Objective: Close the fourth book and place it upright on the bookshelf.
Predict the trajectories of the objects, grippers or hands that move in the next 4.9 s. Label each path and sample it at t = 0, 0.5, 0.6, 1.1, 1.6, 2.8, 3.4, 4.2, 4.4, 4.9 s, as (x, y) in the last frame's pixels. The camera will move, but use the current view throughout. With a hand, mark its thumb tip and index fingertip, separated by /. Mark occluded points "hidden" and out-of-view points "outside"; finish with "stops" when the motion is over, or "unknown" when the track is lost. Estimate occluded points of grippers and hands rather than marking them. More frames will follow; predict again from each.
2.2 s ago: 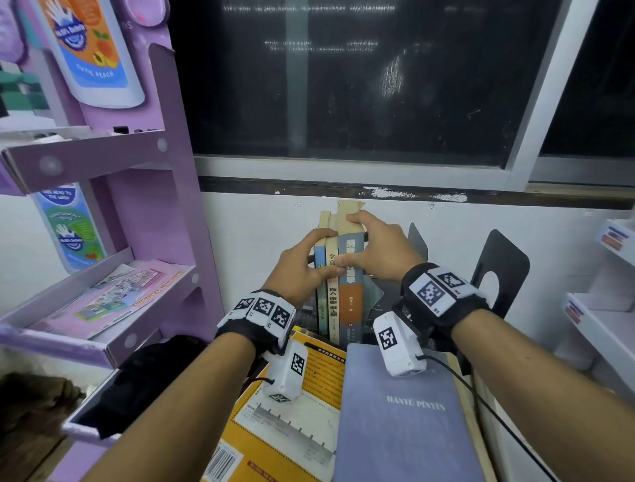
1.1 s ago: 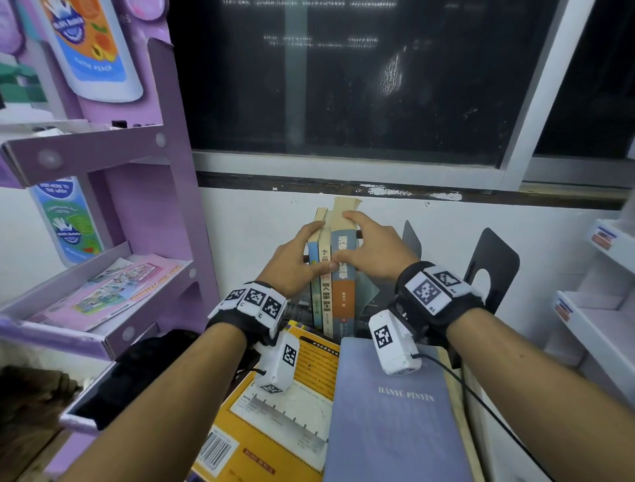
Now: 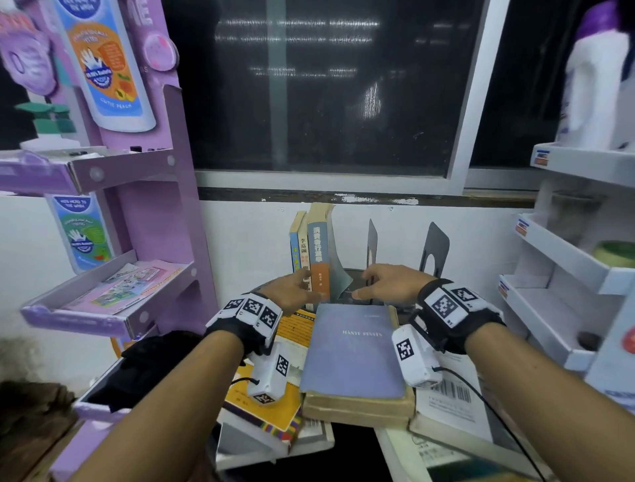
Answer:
thick lavender dictionary: (355, 356) (355, 356) (354, 355) (354, 353) (350, 338) (310, 296) (304, 303) (303, 306) stops
left hand: (326, 294)/(312, 272) (339, 322)/(324, 310) (343, 327)/(330, 320) (336, 328)/(329, 325) (326, 316)/(323, 290) (301, 283)/(284, 245) (278, 239)/(293, 242) (315, 245)/(309, 229) (311, 244)/(310, 231) (309, 244)/(304, 237)
right hand: (352, 292)/(363, 281) (367, 315)/(385, 312) (368, 316)/(386, 313) (370, 342)/(384, 317) (370, 333)/(378, 287) (331, 281)/(338, 246) (329, 276)/(334, 254) (290, 281)/(308, 246) (298, 280)/(309, 246) (318, 284)/(303, 254)

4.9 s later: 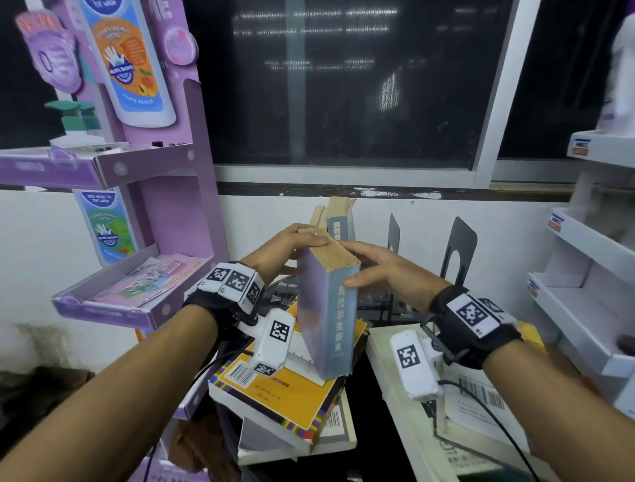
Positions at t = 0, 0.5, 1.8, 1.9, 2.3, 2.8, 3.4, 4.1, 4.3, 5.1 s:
thick lavender dictionary: (327, 306) (326, 309) (333, 308) (341, 303) (386, 277) (387, 260) (368, 260) (369, 270) (369, 271) (361, 268)
left hand: (331, 240)/(326, 232) (324, 240)/(318, 233) (316, 222)/(326, 227) (325, 213)/(334, 223) (321, 197)/(327, 202) (331, 209)/(325, 203) (339, 227)/(332, 210) stops
right hand: (341, 282)/(325, 250) (327, 282)/(327, 240) (326, 270)/(335, 235) (336, 262)/(345, 227) (383, 236)/(393, 210) (386, 227)/(397, 205) (365, 231)/(377, 221) (351, 258)/(368, 239) (351, 274)/(359, 227) (344, 258)/(348, 228)

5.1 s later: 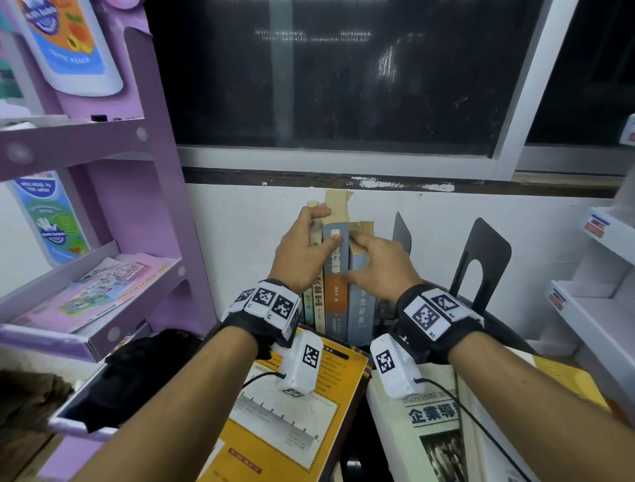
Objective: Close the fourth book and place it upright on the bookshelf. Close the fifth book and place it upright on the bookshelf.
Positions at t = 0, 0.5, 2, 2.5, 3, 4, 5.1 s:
thick lavender dictionary: (361, 286) (360, 286) (362, 283) (377, 296) stops
book with white and golden painted cover: (521, 422) (521, 422) (521, 422) (521, 422) (521, 422) (525, 440) (527, 410)
left hand: (340, 234)/(330, 213) (339, 234)/(329, 213) (338, 233)/(330, 211) (353, 240)/(347, 210) (474, 319)/(444, 276) (517, 391)/(449, 343) (520, 369)/(518, 349)
right hand: (339, 273)/(345, 233) (339, 295)/(342, 236) (347, 276)/(356, 230) (390, 287)/(388, 249) (513, 369)/(505, 334) (585, 442)/(593, 438) (582, 403)/(593, 362)

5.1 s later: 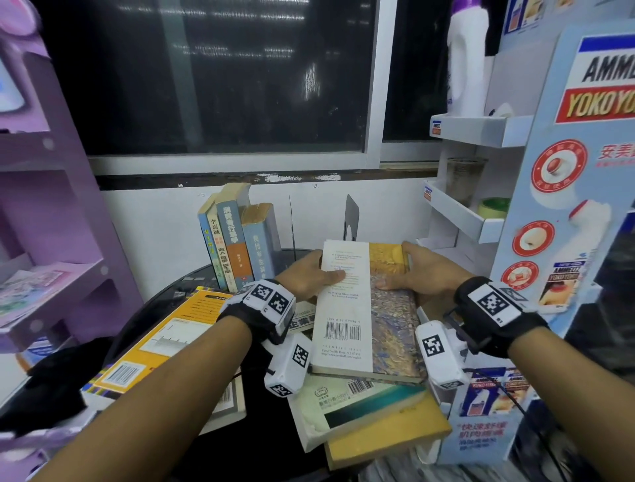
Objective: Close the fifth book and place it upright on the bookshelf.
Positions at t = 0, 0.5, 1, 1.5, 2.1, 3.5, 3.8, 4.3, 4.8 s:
book with white and golden painted cover: (369, 310) (347, 267) (333, 265) (323, 269) (313, 271) (301, 236) (300, 235) (293, 230) (283, 241)
left hand: (345, 274)/(346, 264) (324, 240)/(306, 202) (315, 214)/(292, 197) (296, 224)/(299, 214) (283, 215)/(281, 201) (254, 228)/(262, 211) (253, 228)/(262, 211) (251, 228)/(258, 204) (247, 227)/(229, 192)
right hand: (376, 285)/(388, 264) (358, 251)/(391, 190) (339, 246)/(369, 191) (330, 235)/(331, 200) (307, 231)/(313, 192) (296, 202)/(305, 174) (289, 198)/(301, 172) (283, 191)/(294, 168) (269, 203)/(278, 194)

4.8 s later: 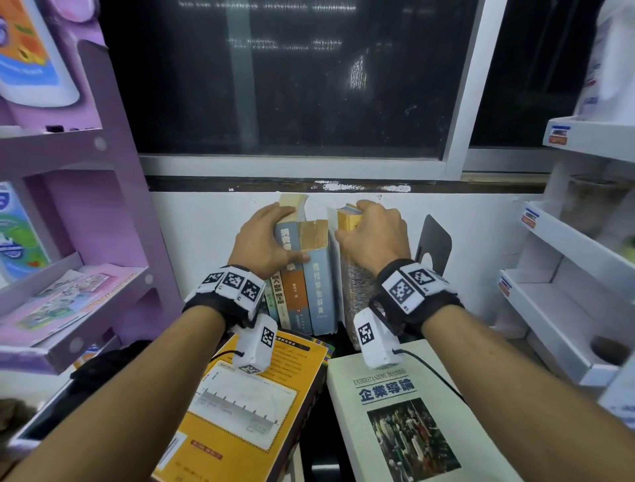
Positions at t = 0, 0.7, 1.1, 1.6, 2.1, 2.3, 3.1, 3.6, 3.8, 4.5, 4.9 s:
book with white and golden painted cover: (352, 273) (346, 293) (359, 297) (352, 275) (336, 264) (340, 265) (346, 268) (345, 269) (347, 269) (346, 268) (348, 279)
left hand: (311, 255)/(291, 208) (314, 255)/(296, 209) (314, 254)/(296, 209) (314, 253)/(297, 210) (316, 253)/(299, 212) (316, 253)/(300, 211) (316, 263)/(297, 213) (319, 264)/(300, 212) (319, 264)/(299, 212) (313, 265)/(291, 211) (302, 270)/(278, 215)
right hand: (342, 229)/(352, 215) (335, 301)/(352, 219) (341, 292)/(357, 228) (339, 262)/(355, 207) (330, 264)/(344, 216) (335, 266)/(347, 217) (347, 280)/(341, 218) (343, 277)/(330, 219) (343, 277)/(332, 219) (343, 272)/(344, 209) (346, 270)/(348, 216)

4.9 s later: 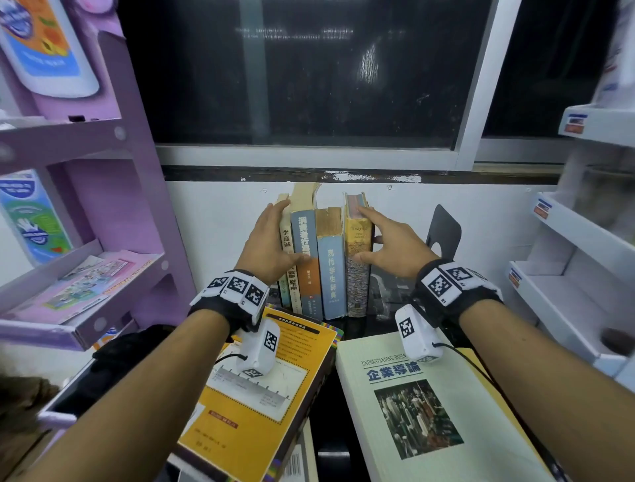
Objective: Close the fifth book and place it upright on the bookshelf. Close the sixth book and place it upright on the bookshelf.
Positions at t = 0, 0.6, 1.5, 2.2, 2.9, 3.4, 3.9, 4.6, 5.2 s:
book with white and golden painted cover: (358, 256) (324, 289) (324, 289) (324, 289) (324, 289) (324, 289) (324, 289) hidden hidden
yellow-orange book with striped edges: (258, 388) (258, 388) (255, 385) (242, 381) (228, 345) (228, 328) (221, 336) (245, 327) (394, 312)
left hand: (313, 256)/(290, 203) (282, 285)/(263, 240) (253, 370)/(250, 327) (240, 362)/(237, 334) (206, 317)/(189, 268) (197, 262)/(187, 246) (176, 251)/(184, 245) (196, 222)/(215, 221) (317, 191)/(322, 190)
right hand: (355, 257)/(358, 205) (330, 280)/(340, 258) (298, 350)/(328, 346) (288, 332)/(303, 316) (259, 286)/(278, 245) (247, 276)/(264, 220) (241, 278)/(259, 234) (250, 261)/(251, 199) (404, 215)/(410, 165)

